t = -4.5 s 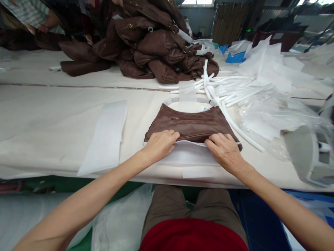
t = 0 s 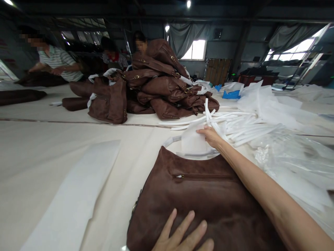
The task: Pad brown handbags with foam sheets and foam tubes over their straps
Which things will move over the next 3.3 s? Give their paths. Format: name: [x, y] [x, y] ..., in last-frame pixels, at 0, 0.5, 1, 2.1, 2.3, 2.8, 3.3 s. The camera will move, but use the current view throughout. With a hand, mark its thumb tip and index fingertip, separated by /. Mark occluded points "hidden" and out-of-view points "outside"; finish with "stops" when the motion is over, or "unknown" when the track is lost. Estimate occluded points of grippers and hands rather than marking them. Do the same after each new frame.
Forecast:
brown handbag: hidden [201, 211] [207, 203] [212, 215] [211, 214] [219, 222] [216, 216]
long white foam strip: [195, 138] [211, 188] [206, 205] [213, 226] [211, 227] [213, 228] [210, 219]
right hand: [195, 132]/[200, 132] [229, 219]/[220, 212] outside outside outside outside outside

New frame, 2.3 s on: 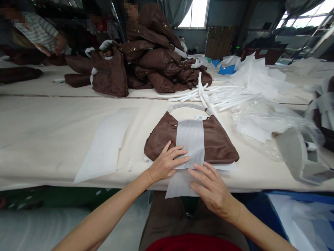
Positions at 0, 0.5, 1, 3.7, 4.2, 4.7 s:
brown handbag: [190, 142] [193, 140] [193, 140] [185, 137] stops
long white foam strip: [189, 146] [190, 145] [190, 143] [191, 136] [190, 140] [187, 139]
piece of clear tape: hidden hidden hidden [320, 181] [204, 160] [193, 149]
left hand: [178, 165]/[188, 159] [173, 175]/[185, 165] [178, 162]/[178, 164] [186, 159]/[196, 150] [186, 163]/[193, 154] [187, 163]/[193, 154]
right hand: [199, 188]/[190, 188] [198, 169]/[196, 172] [198, 158]/[202, 166] [318, 184]/[324, 192] [213, 168]/[216, 176] [196, 145]/[195, 144]

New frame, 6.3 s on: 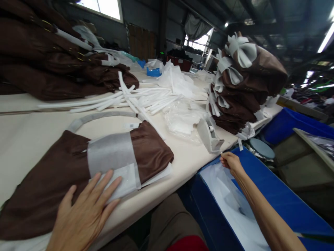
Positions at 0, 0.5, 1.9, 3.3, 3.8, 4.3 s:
brown handbag: [97, 169] [97, 169] [97, 169] [115, 177] [123, 174] [129, 172]
long white foam strip: [113, 164] [110, 170] [108, 174] [81, 194] stops
piece of clear tape: [221, 153] [107, 204] [100, 185] [88, 196] stops
left hand: [112, 199]/[118, 178] [117, 205]/[117, 186] [107, 208]/[111, 189] [64, 221]/[64, 190] unknown
right hand: [220, 155]/[223, 158] [125, 200]/[134, 203] [108, 184]/[97, 170] [143, 167]/[141, 152] unknown

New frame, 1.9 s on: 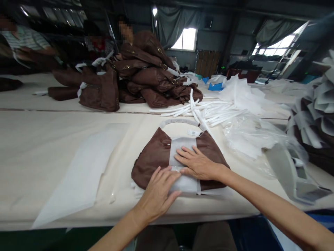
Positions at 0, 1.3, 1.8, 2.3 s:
brown handbag: [180, 159] [184, 168] [186, 168] [187, 168]
long white foam strip: [184, 164] [172, 170] stops
piece of clear tape: [176, 169] [170, 173] stops
left hand: [177, 189]/[180, 176] [158, 182]/[160, 162] [77, 163]/[70, 161] [110, 173]/[106, 171]
right hand: [180, 171]/[174, 157] [202, 170]/[201, 155] unknown

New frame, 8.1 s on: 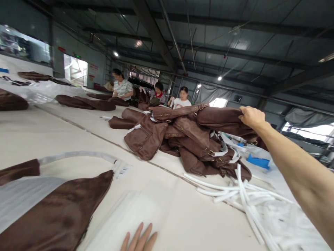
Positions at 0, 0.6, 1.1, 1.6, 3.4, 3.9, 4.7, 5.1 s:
brown handbag: [227, 120] [292, 121] hidden hidden hidden hidden outside outside
right hand: [239, 116]/[239, 114] outside unknown

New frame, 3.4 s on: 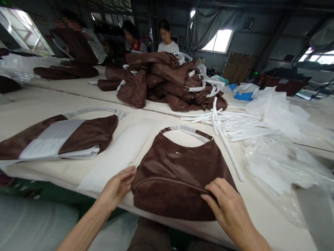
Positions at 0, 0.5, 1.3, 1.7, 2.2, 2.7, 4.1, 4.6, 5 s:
brown handbag: [183, 176] [181, 183] [167, 155] [163, 153] [159, 154] [159, 157] [157, 157] [155, 160] [156, 155]
left hand: [128, 167]/[128, 165] [168, 217]/[179, 192] [140, 135]/[145, 139] [193, 155]/[196, 159] [210, 173]/[201, 173] [214, 152]/[213, 154] [209, 208]/[205, 192] [208, 197]/[203, 189] [206, 186]/[202, 188]
right hand: [205, 195]/[204, 196] [228, 183]/[230, 178] [215, 201]/[215, 207] [210, 159]/[211, 156] [216, 174]/[215, 173] [214, 177]/[215, 178] [217, 145]/[216, 146] [239, 183]/[235, 184] [273, 178]/[270, 172]

